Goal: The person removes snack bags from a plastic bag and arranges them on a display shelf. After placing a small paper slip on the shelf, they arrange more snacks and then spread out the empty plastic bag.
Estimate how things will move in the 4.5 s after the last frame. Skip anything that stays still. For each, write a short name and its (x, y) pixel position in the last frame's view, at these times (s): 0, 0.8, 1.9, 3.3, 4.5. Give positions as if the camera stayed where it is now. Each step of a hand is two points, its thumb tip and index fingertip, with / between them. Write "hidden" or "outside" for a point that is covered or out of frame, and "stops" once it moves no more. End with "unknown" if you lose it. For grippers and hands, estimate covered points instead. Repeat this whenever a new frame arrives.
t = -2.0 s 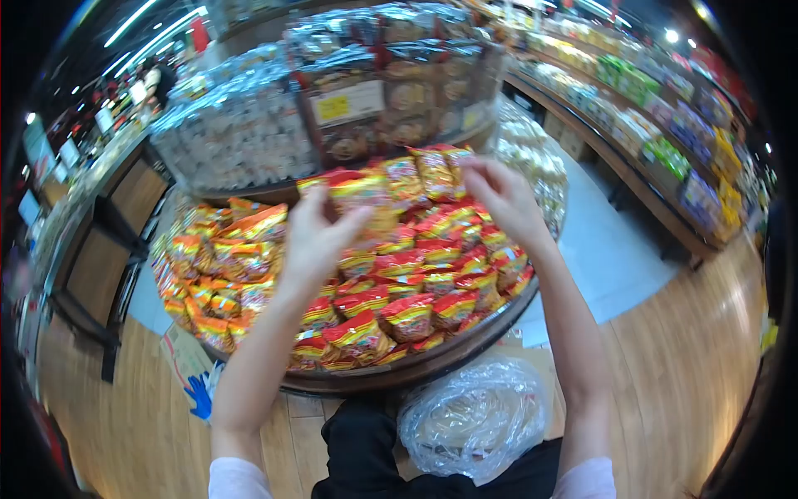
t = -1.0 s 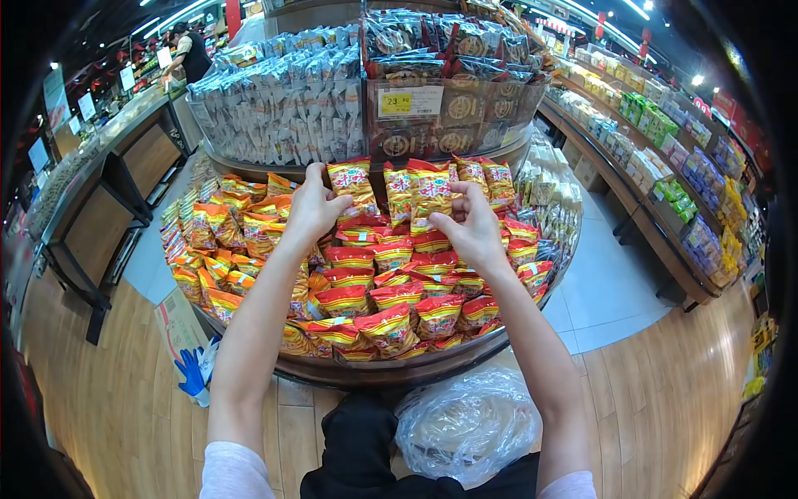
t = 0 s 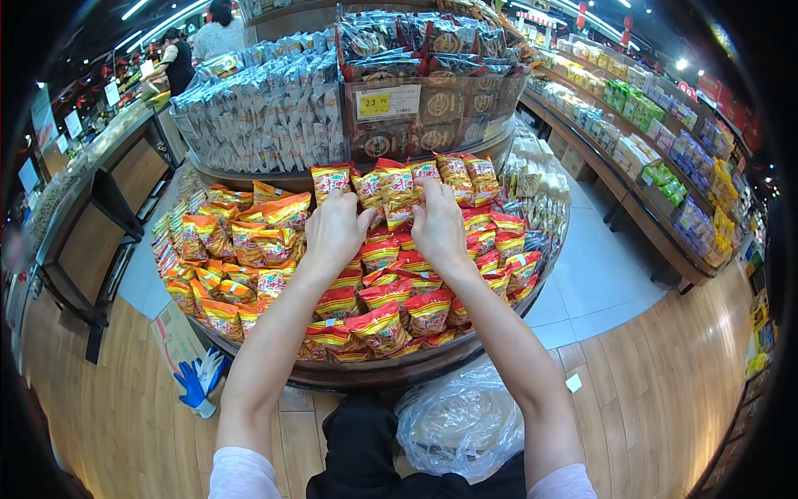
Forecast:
red and yellow snack bag: (332, 186) (328, 181) (336, 207) stops
large clear plastic bag: (461, 422) (461, 422) (461, 422) (563, 441) (500, 433)
left hand: (372, 211)/(354, 211) (353, 195)/(344, 196) (374, 368)/(382, 348) (494, 461)/(501, 459) (466, 443)/(464, 439)
right hand: (415, 205)/(419, 181) (397, 212)/(404, 180) (572, 370)/(579, 363) (597, 452)/(605, 439) (484, 450)/(489, 453)

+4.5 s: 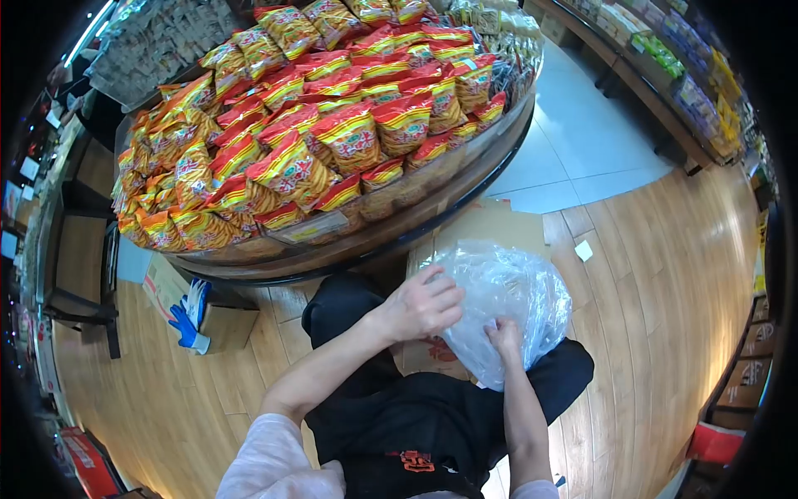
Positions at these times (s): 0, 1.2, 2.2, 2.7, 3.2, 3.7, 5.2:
large clear plastic bag: (501, 306) (451, 301) stops
small white paper slip: hidden (376, 303) (392, 326) (328, 264) (300, 219) (303, 220) hidden
left hand: (449, 317)/(445, 312) (356, 309)/(365, 297) (392, 346)/(395, 338) (326, 281)/(325, 262) (302, 243)/(292, 218) (302, 231)/(297, 223) (277, 223)/(269, 217)
right hand: (489, 329)/(494, 333) (401, 287)/(394, 277) (385, 308)/(386, 303) (341, 276)/(342, 268) (309, 228)/(312, 231) (318, 228)/(308, 213) (336, 195)/(342, 191)

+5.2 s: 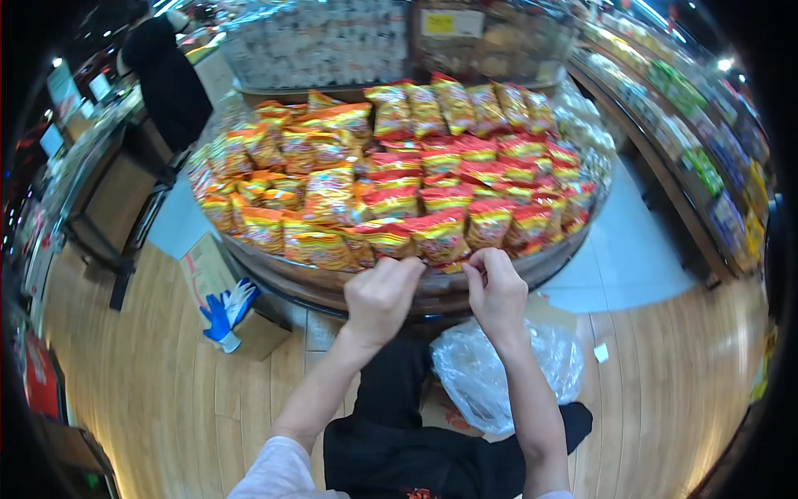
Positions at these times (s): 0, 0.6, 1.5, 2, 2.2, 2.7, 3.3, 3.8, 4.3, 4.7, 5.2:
red and yellow snack bag: (382, 237) (382, 237) (379, 233) (392, 226) (394, 228) (398, 227) (404, 230) (404, 230) hidden hidden hidden
left hand: (417, 271)/(415, 264) (415, 267)/(425, 256) (382, 267)/(379, 257) (388, 267)/(386, 265) (384, 261)/(380, 259) (387, 275)/(385, 269) (394, 263)/(387, 223) (425, 246)/(406, 199) (452, 247)/(470, 214) (453, 251)/(476, 219) (459, 257)/(488, 222)
right hand: (470, 265)/(477, 264) (466, 285)/(469, 272) (404, 247)/(411, 221) (413, 217)/(418, 211) (413, 217)/(421, 211) (416, 217)/(425, 215) (437, 235)/(441, 197) (467, 261)/(474, 241) (457, 275)/(458, 271) (465, 277)/(467, 263) (503, 263)/(519, 245)

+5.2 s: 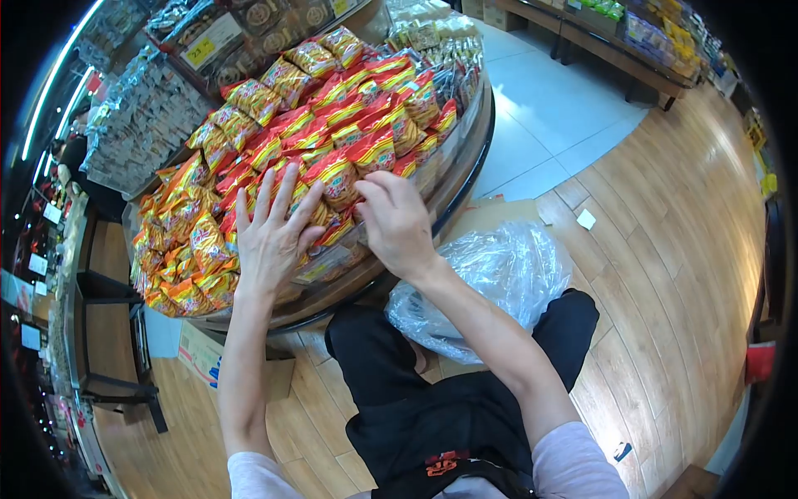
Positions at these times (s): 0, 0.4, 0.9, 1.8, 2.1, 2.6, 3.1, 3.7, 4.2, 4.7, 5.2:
large clear plastic bag: (486, 287) (486, 287) (482, 286) (468, 262) (483, 256) (587, 273) (686, 305) (685, 320) (626, 289) (554, 310) (582, 308)
left hand: (319, 228)/(319, 182) (325, 216)/(324, 169) (474, 368)/(477, 329) (448, 293)/(466, 285) (473, 282)/(481, 264) (426, 210)/(430, 202) (576, 282)/(546, 262) (570, 340)/(561, 330) (542, 284)/(554, 275) (526, 277)/(541, 272) (544, 295)/(538, 276)
right hand: (359, 209)/(358, 184) (370, 174)/(360, 143) (539, 316)/(562, 304) (539, 330)/(530, 314) (559, 360)/(581, 319) (757, 274)/(752, 274) unknown

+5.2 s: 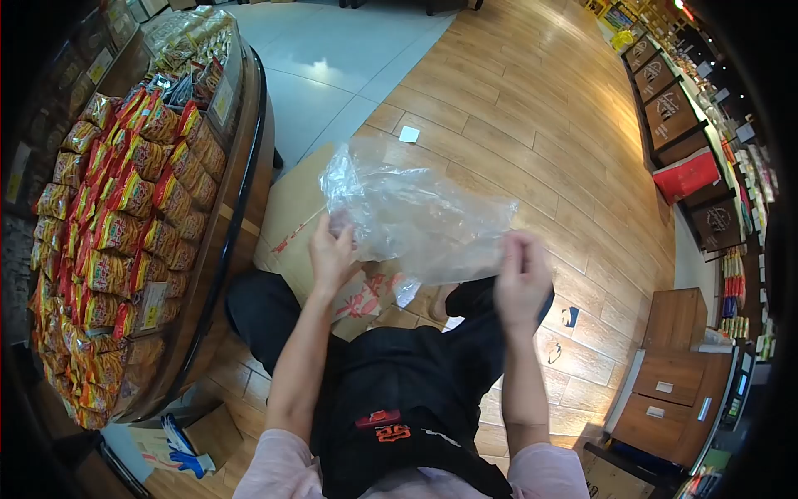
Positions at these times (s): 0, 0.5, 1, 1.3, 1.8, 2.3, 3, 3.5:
large clear plastic bag: (415, 215) (456, 213) (479, 150) (501, 205) (628, 181) (516, 160) (464, 51) (618, 94)
left hand: (352, 224)/(337, 209) (258, 172)/(268, 185) (283, 226)/(273, 227) (224, 122)/(238, 132) (364, 30)/outside outside outside (473, 17)/(465, 19)
right hand: (513, 240)/(513, 238) (661, 199)/(659, 202) (634, 277)/(628, 275) (688, 228)/(685, 223) (745, 154)/(730, 124) (596, 281)/(629, 235) (611, 64)/(614, 65) (687, 221)/(683, 218)

